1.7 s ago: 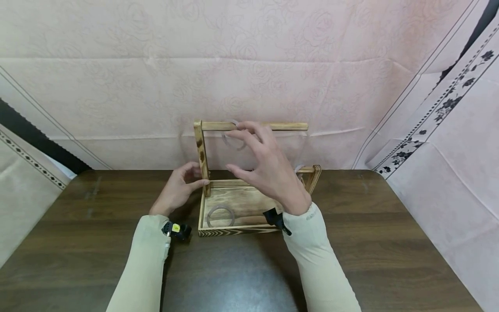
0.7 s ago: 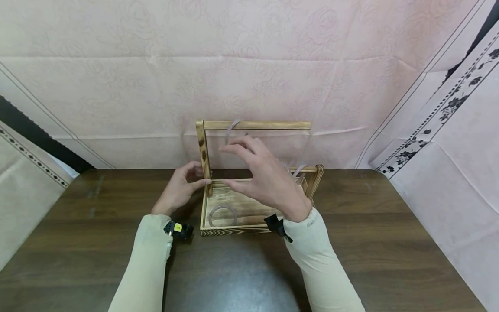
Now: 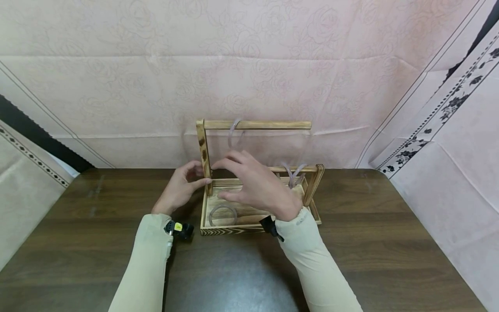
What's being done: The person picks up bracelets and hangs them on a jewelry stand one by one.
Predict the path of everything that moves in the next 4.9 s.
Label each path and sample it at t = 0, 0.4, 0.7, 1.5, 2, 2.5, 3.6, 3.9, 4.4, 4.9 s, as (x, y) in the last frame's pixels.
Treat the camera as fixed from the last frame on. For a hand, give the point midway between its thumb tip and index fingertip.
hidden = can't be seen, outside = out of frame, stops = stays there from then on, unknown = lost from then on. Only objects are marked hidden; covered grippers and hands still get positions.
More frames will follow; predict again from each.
right hand: (214, 182) (212, 191) (210, 197) (210, 205) (210, 208) (212, 211) (213, 216) (213, 215) (217, 217) (218, 217)

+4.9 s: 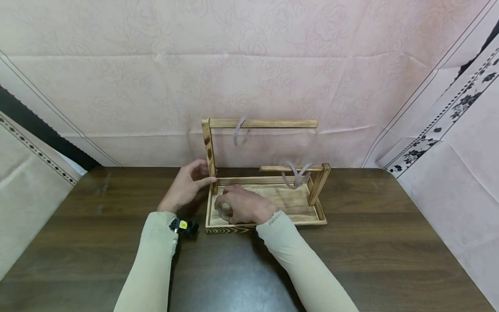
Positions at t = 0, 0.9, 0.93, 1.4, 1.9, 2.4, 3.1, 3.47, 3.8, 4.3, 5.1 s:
translucent pale lilac bangle: (228, 210) (228, 206) (228, 206) (228, 203) (227, 201) (227, 199) (226, 197) (227, 194) (227, 192) (229, 188) (234, 181)
right hand: (222, 216) (222, 214) (222, 214) (220, 208) (220, 206) (218, 203) (215, 200) (215, 196) (216, 195) (219, 191) (224, 184)

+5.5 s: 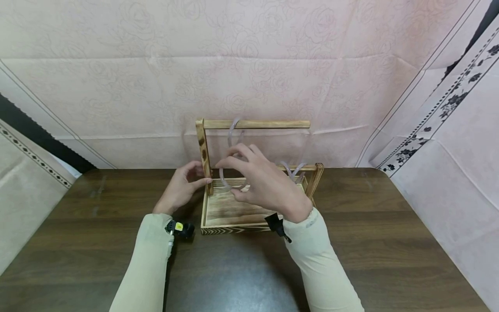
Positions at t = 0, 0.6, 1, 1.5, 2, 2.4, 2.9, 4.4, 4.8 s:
translucent pale lilac bangle: (233, 177) (242, 169) (249, 164) (254, 159) (259, 156) (263, 153) (271, 151) (291, 143) (295, 141)
right hand: (224, 179) (232, 172) (238, 166) (243, 162) (248, 158) (253, 155) (260, 152) (282, 143) (287, 140)

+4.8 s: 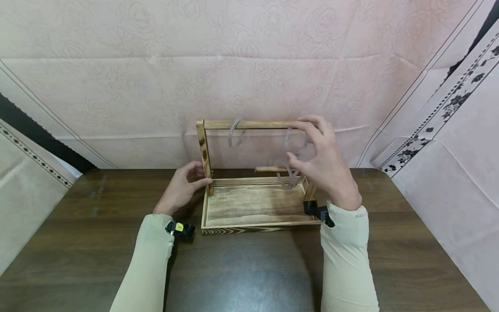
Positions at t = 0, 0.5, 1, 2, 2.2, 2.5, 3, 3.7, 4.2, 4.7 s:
translucent pale lilac bangle: (296, 141) (301, 140) (306, 138) (305, 136) (303, 136) (296, 135) (284, 136) (272, 136) (268, 136) (262, 135)
right hand: (287, 141) (292, 140) (297, 137) (297, 135) (295, 135) (288, 136) (276, 137) (263, 137) (258, 138) (253, 138)

